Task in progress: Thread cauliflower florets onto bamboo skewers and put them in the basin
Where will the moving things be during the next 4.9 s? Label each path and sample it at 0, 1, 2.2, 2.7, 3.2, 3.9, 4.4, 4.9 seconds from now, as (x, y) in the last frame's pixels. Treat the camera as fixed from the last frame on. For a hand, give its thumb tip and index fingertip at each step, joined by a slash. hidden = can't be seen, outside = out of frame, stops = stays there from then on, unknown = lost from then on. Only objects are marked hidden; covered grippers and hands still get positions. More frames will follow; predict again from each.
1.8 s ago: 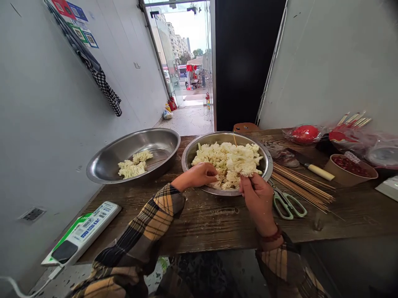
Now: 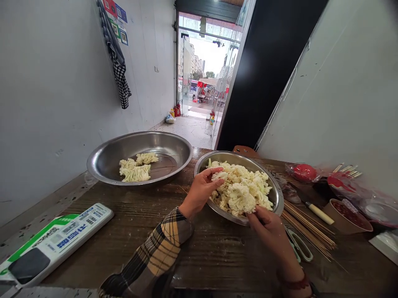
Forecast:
bamboo skewer with cauliflower florets: (240, 199) (238, 199) (238, 199) (239, 199) (240, 199) (239, 198) (235, 199) (232, 197)
small cauliflower floret: (220, 176) (216, 173) (218, 175) (223, 177) (225, 179) (228, 184) (225, 188) (226, 187)
left hand: (225, 181)/(224, 170) (218, 176)/(216, 168) (219, 177)/(217, 175) (223, 180)/(219, 178) (226, 183)/(223, 181) (225, 180)/(230, 178) (225, 184)/(227, 185) (226, 180)/(225, 184)
right hand: (247, 212)/(254, 228) (248, 213)/(254, 226) (248, 214)/(255, 228) (250, 215)/(258, 228) (251, 215)/(259, 229) (247, 214)/(252, 230) (243, 213)/(249, 230) (236, 209)/(241, 225)

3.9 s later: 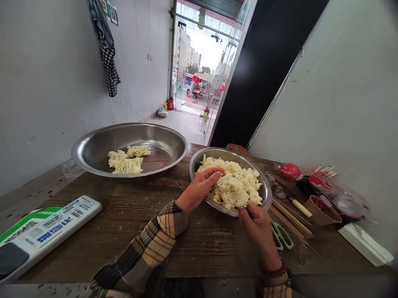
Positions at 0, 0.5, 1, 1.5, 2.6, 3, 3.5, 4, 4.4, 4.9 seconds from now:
bamboo skewer with cauliflower florets: (234, 193) (230, 194) (228, 191) (230, 185) (253, 181) (252, 180) (236, 185) (233, 187) stops
green-stemmed cauliflower floret: hidden hidden hidden hidden (226, 186) (226, 173) (216, 164) (216, 165) (215, 165) (212, 165)
left hand: (222, 174)/(226, 174) (222, 178)/(223, 180) (223, 175)/(222, 179) (207, 162)/(217, 168) (226, 191)/(226, 188) (230, 173)/(225, 174) (217, 166)/(215, 163) (214, 166)/(213, 160) (217, 170)/(213, 163) (213, 165)/(212, 164)
right hand: (241, 207)/(244, 223) (237, 206)/(242, 222) (231, 203)/(235, 217) (240, 199)/(235, 206) (256, 194)/(247, 199) (256, 195)/(245, 193) (244, 201)/(245, 216) (239, 202)/(243, 217) stops

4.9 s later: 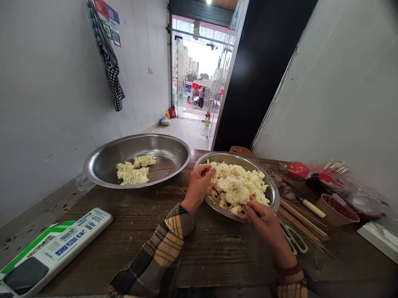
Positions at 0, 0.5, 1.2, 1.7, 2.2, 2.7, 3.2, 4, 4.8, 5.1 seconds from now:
left hand: (216, 170)/(215, 169) (219, 173)/(215, 173) (217, 171)/(214, 169) (218, 171)/(215, 169) (218, 171)/(213, 169) (221, 173)/(218, 171) (221, 174)/(218, 173) (220, 175)/(219, 176) (222, 175)/(219, 177) (218, 171)/(215, 173)
right hand: (245, 206)/(250, 221) (246, 206)/(252, 222) (245, 207)/(250, 223) (244, 208)/(251, 223) (244, 207)/(247, 221) (244, 207)/(250, 221) (244, 208)/(245, 219) (245, 208)/(244, 218) (245, 208)/(243, 216) (245, 209)/(246, 220)

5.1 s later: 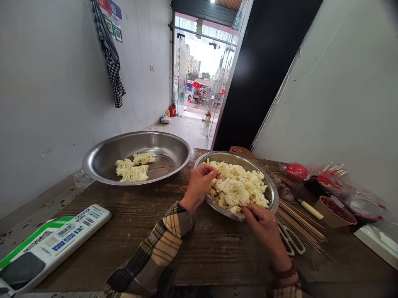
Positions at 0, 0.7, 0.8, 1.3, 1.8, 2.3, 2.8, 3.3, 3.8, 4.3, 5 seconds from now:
bamboo skewer with cauliflower florets: (234, 193) (234, 193) (234, 193) (234, 193) (235, 193) (236, 193) (237, 193) (236, 193) (238, 193) (240, 189) (246, 179)
green-stemmed cauliflower floret: (220, 171) (219, 171) (219, 171) (219, 171) (221, 172) (223, 173) (228, 176) (227, 179) (230, 181) (233, 178) (243, 165)
left hand: (219, 170)/(215, 172) (218, 170)/(214, 171) (218, 170)/(215, 172) (218, 170)/(215, 171) (221, 172)/(218, 173) (222, 175)/(221, 176) (226, 178)/(224, 182) (226, 174)/(232, 177) (229, 178)/(229, 181) (227, 173)/(232, 172) (215, 169)/(220, 172)
right hand: (244, 208)/(245, 219) (245, 208)/(246, 220) (245, 208)/(245, 220) (244, 208)/(245, 220) (244, 208)/(246, 220) (244, 208)/(244, 218) (245, 209)/(246, 219) (244, 209)/(247, 222) (246, 210)/(249, 222) (246, 207)/(249, 222) (254, 195)/(252, 203)

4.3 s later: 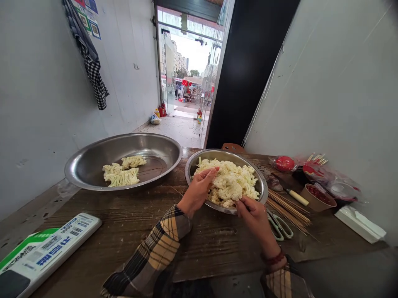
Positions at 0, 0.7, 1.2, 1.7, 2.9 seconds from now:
bamboo skewer with cauliflower florets: (231, 185) (236, 174) (179, 155) (148, 147) (134, 159)
green-stemmed cauliflower floret: (223, 174) (233, 161) (170, 145) (137, 139) (123, 155)
left hand: (217, 170)/(222, 169) (205, 167)/(211, 169) (193, 183)/(195, 174) (182, 186)/(184, 181) (184, 182)/(183, 183)
right hand: (237, 201)/(240, 215) (243, 189)/(242, 196) (186, 165)/(194, 177) (158, 154)/(159, 160) (147, 165)/(147, 166)

